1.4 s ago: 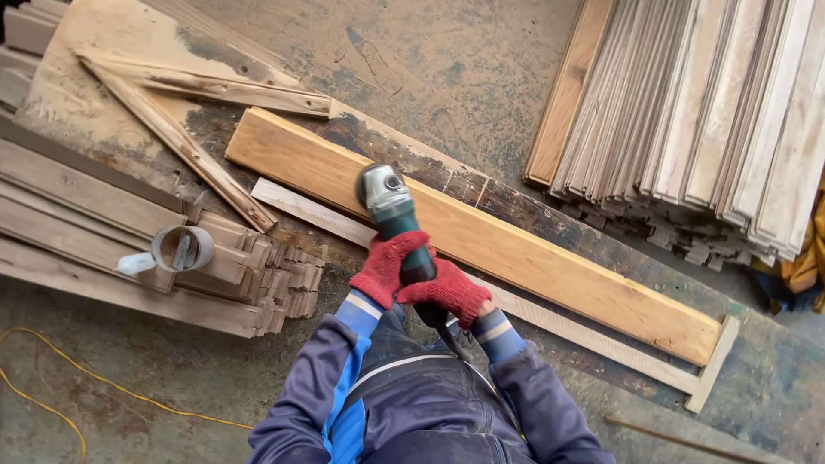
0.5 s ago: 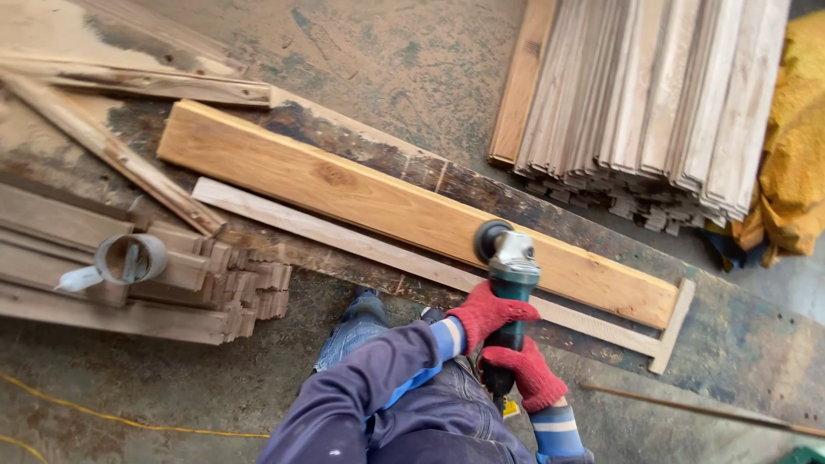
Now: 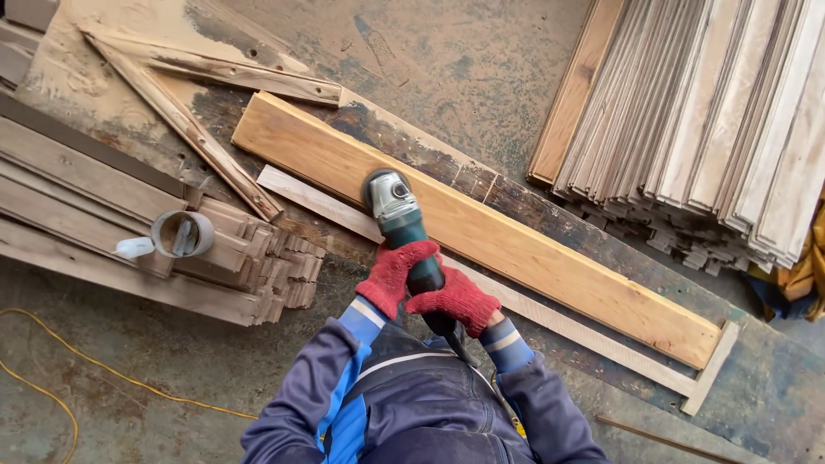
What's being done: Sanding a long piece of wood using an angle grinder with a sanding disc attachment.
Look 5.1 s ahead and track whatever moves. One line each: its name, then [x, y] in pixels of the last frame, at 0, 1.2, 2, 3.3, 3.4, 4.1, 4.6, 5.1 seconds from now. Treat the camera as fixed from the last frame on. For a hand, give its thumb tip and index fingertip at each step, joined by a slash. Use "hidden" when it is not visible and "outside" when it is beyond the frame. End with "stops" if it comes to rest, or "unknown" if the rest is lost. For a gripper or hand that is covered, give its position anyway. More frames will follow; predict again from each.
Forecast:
teal and silver angle grinder with sanding disc: [407, 237] [512, 308] [526, 302] [650, 352] [626, 341] [693, 382] [638, 363] [685, 397]
left hand: [435, 242]/[421, 240] [535, 332]/[519, 313] [552, 329]/[535, 309] [678, 381]/[652, 358] [654, 371]/[632, 351] [707, 406]/[681, 383] [676, 393]/[645, 369] [725, 437]/[690, 404]
right hand: [399, 308]/[412, 283] [484, 377]/[495, 357] [496, 368]/[507, 345] [622, 398]/[623, 389] [601, 396]/[602, 378] [651, 413]/[647, 405] [612, 420]/[614, 402] [637, 436]/[638, 423]

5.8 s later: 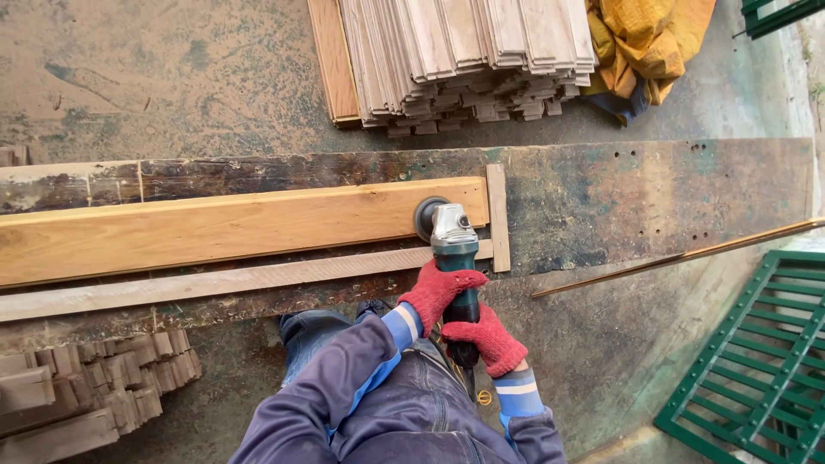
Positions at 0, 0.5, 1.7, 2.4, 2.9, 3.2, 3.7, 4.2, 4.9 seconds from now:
teal and silver angle grinder with sanding disc: [456, 266] [452, 267] [502, 257] [479, 266] [498, 263] [438, 265] [485, 255] [404, 267] [493, 246]
left hand: [492, 278]/[469, 266] [484, 282]/[461, 267] [531, 276]/[508, 260] [500, 286]/[494, 271] [528, 286]/[505, 266] [474, 282]/[450, 266] [521, 274]/[495, 257] [431, 281]/[415, 270] [522, 265]/[501, 249]
right hand: [444, 329]/[453, 315] [434, 333]/[441, 317] [467, 316]/[472, 303] [463, 332]/[456, 326] [463, 325]/[466, 307] [421, 338]/[428, 314] [457, 318]/[462, 303] [402, 346]/[407, 315] [462, 301]/[467, 293]

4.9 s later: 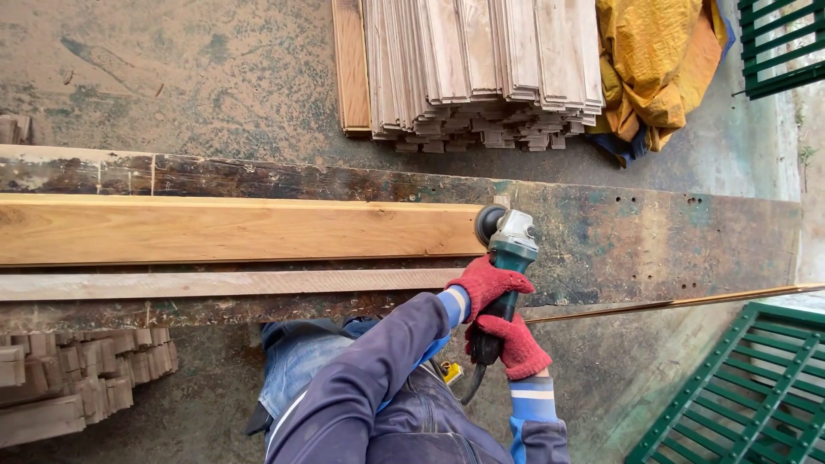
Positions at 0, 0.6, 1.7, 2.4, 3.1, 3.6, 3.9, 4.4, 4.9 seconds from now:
teal and silver angle grinder with sanding disc: [507, 269] [387, 263] [384, 266] [351, 269] [380, 254] [404, 245] [453, 258] [317, 258] [391, 252]
left hand: [534, 292]/[513, 272] [416, 276]/[399, 262] [415, 281]/[400, 265] [370, 280]/[366, 272] [404, 270]/[390, 253] [431, 267]/[420, 250] [474, 280]/[462, 260] [348, 267]/[337, 255] [412, 261]/[411, 262]
right hand: [472, 322]/[476, 314] [371, 331]/[382, 314] [367, 334]/[380, 320] [356, 340]/[360, 322] [365, 321]/[376, 308] [383, 310]/[396, 301] [417, 311]/[423, 310] [312, 331]/[326, 306] [371, 315]/[385, 308]

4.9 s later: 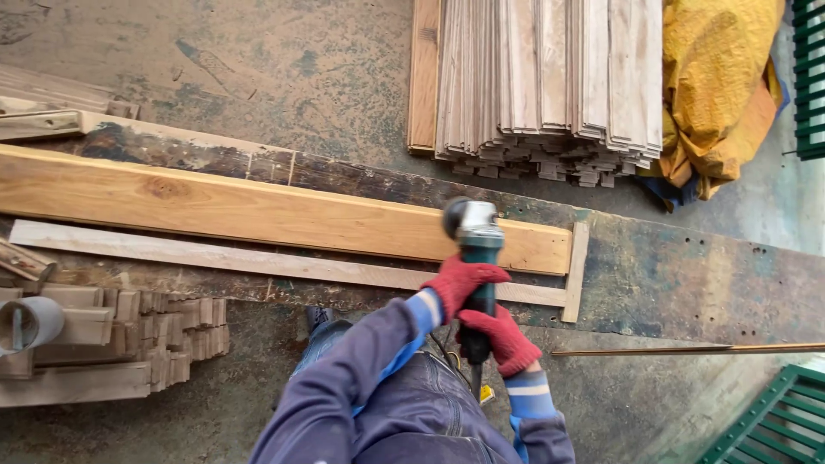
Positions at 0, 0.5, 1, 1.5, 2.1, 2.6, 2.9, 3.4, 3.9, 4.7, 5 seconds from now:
teal and silver angle grinder with sanding disc: [478, 260] [485, 260] [466, 275] [533, 285] [568, 297] [498, 280] [410, 265] [516, 274] [424, 272] [584, 294] [538, 278]
left hand: [501, 271]/[495, 272] [515, 283]/[501, 265] [501, 293]/[486, 281] [568, 313]/[544, 293] [601, 324]/[573, 302] [533, 301]/[508, 283] [453, 271]/[425, 266] [540, 290]/[529, 280] [469, 279]/[440, 274] [619, 321]/[584, 299] [569, 299]/[539, 280]
right hand: [455, 318]/[463, 314] [458, 315]/[463, 310] [455, 336]/[461, 317] [504, 341]/[505, 332] [532, 344]/[534, 336] [477, 343]/[480, 330] [414, 332]/[419, 309] [507, 332]/[500, 333] [431, 339]/[434, 314] [552, 344]/[552, 335] [511, 337]/[512, 327]

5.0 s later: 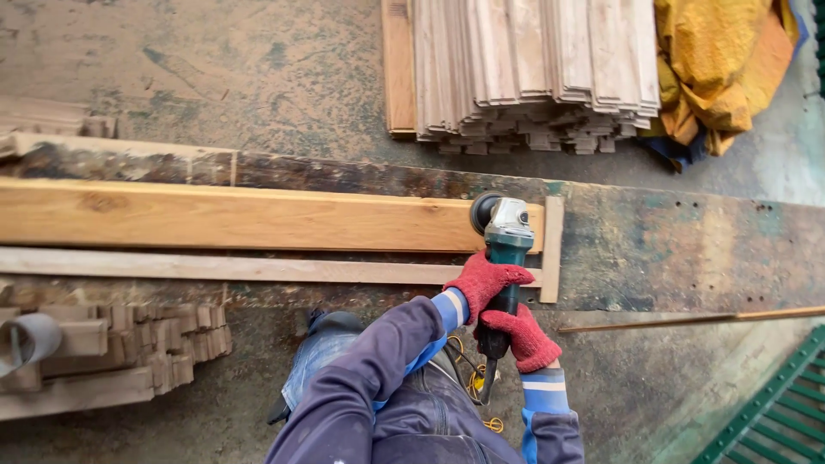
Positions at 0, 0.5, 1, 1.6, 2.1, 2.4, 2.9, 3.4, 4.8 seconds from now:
teal and silver angle grinder with sanding disc: [505, 259] [316, 259] [411, 276] [534, 284] [418, 273] [317, 267] [223, 265] [352, 254] [247, 257]
left hand: [537, 279]/[511, 261] [348, 260]/[336, 253] [438, 288]/[423, 278] [566, 312]/[541, 287] [435, 293]/[432, 276] [335, 287]/[333, 267] [252, 276]/[250, 263] [377, 273]/[375, 253] [302, 274]/[314, 258]
right hand: [476, 322]/[480, 311] [318, 330]/[332, 307] [399, 344]/[409, 320] [500, 343]/[503, 331] [414, 338]/[409, 335] [293, 339]/[310, 327] [200, 342]/[230, 317] [300, 315]/[311, 307] [281, 306]/[281, 311]

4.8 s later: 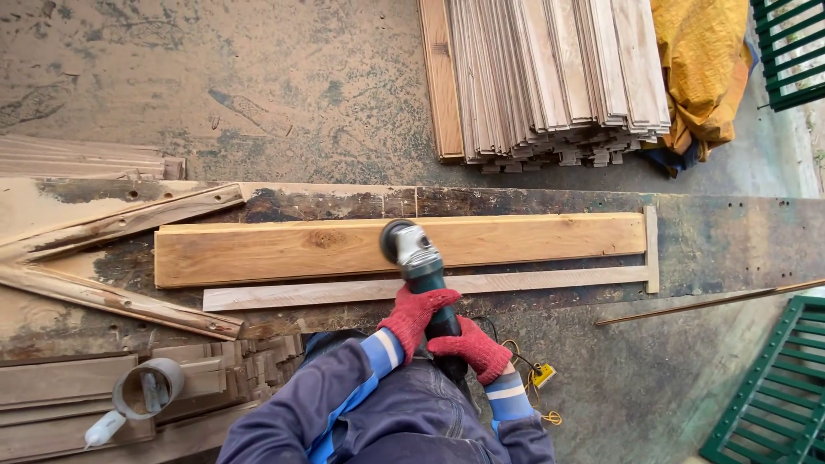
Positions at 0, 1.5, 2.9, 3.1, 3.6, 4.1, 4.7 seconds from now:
teal and silver angle grinder with sanding disc: [427, 284] [413, 272] [312, 292] [246, 299] [366, 282] [525, 291] [460, 311]
left hand: [505, 294]/[494, 280] [443, 286]/[425, 267] [334, 297]/[323, 286] [278, 292]/[271, 287] [393, 292]/[377, 275] [548, 312]/[527, 290] [483, 322]/[472, 309]
right hand: [468, 325]/[457, 330] [397, 339]/[407, 329] [313, 365]/[326, 344] [246, 373]/[264, 346] [358, 354]/[371, 339] [496, 344]/[497, 330] [458, 378]/[453, 369]

